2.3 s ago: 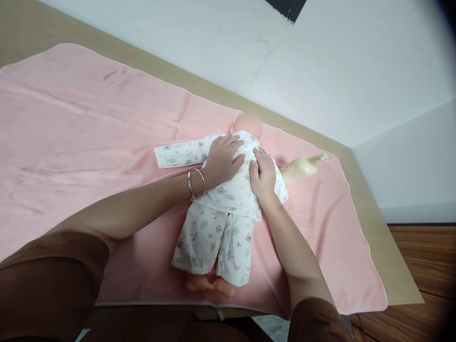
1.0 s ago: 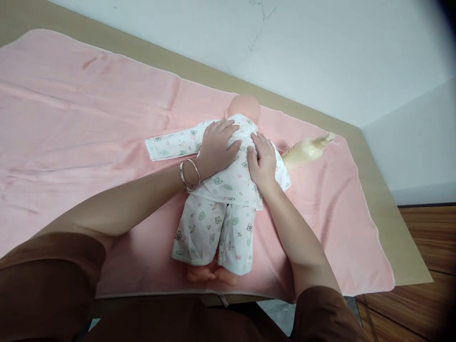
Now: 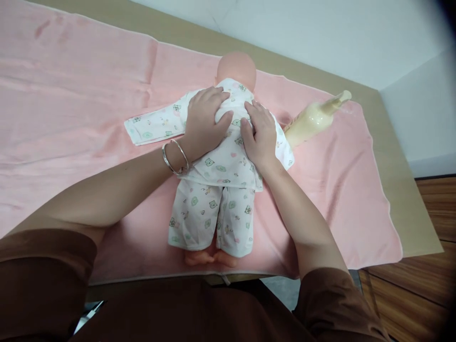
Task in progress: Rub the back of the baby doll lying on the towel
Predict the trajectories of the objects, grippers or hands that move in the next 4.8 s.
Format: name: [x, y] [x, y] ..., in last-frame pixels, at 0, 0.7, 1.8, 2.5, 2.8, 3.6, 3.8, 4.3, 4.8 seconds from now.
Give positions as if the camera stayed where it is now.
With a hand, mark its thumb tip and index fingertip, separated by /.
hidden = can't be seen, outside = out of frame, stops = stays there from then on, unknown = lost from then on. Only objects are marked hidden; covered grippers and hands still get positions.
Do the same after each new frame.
left hand: [237, 111]/[233, 96] [233, 114]/[221, 90] [229, 113]/[225, 93] [230, 113]/[227, 93] [230, 112]/[227, 94] [226, 114]/[227, 92] [229, 112]/[227, 92] [234, 110]/[225, 92] [232, 111]/[229, 92]

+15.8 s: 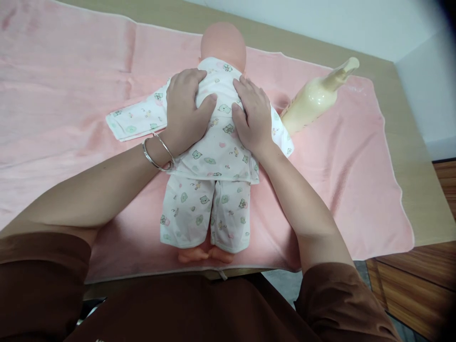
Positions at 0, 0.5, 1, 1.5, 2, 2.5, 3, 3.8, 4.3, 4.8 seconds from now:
left hand: [224, 96]/[215, 73] [221, 96]/[214, 75] [219, 95]/[213, 76] [220, 94]/[211, 77] [219, 96]/[213, 73] [212, 96]/[209, 78] [222, 98]/[209, 74] [222, 100]/[212, 74] [222, 98]/[217, 79] [216, 101]/[211, 82]
right hand: [226, 106]/[229, 77] [233, 101]/[231, 83] [232, 101]/[230, 78] [229, 105]/[229, 77] [233, 101]/[230, 82] [225, 102]/[229, 74] [226, 108]/[229, 79] [233, 111]/[226, 81] [227, 105]/[227, 85] [227, 107]/[232, 91]

